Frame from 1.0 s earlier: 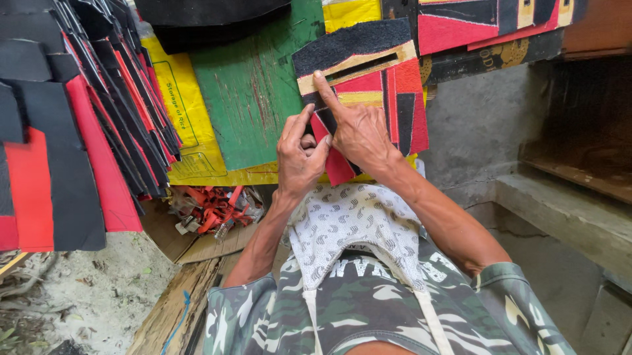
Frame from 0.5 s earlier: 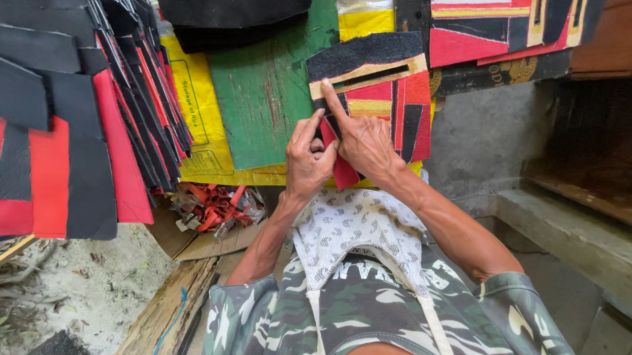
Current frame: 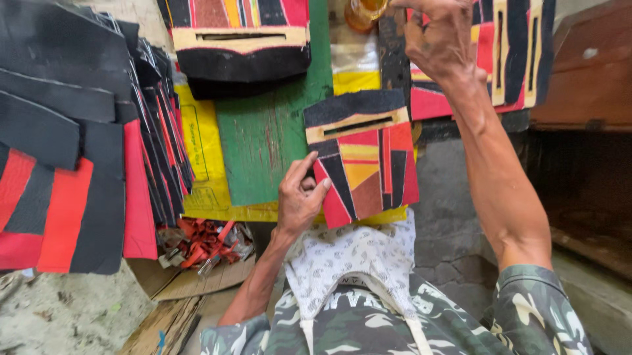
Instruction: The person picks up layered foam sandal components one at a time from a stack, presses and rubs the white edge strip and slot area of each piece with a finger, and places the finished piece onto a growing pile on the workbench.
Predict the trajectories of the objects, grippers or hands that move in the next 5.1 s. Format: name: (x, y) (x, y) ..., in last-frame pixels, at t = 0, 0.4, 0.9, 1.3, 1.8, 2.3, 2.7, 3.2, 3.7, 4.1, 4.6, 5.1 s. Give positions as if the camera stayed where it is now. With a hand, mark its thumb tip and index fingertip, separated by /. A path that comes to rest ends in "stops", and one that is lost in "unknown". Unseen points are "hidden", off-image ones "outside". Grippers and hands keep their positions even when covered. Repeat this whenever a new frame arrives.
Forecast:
right hand: (418, 17)/(395, 11) (398, 4)/(381, 8) (414, 3)/(408, 10) (392, 161)/(404, 111) (370, 169)/(382, 115) (360, 168)/(376, 114) (350, 174)/(358, 115) (341, 178)/(335, 121) (334, 177)/(324, 129) (328, 176)/(323, 128) (403, 148)/(398, 124) (396, 147)/(385, 112)

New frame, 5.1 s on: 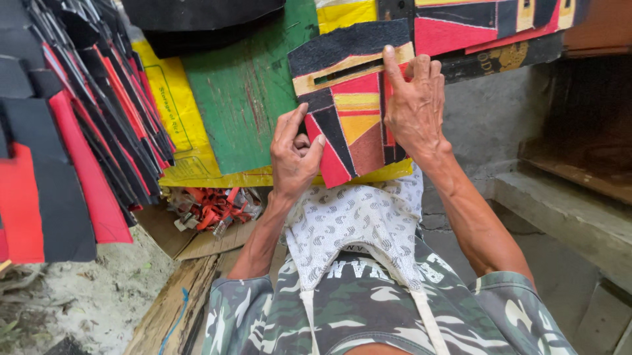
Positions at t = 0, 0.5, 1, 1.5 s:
right hand: (400, 93)/(386, 50) (330, 122)/(311, 79) (337, 122)/(321, 84) (409, 111)/(463, 65)

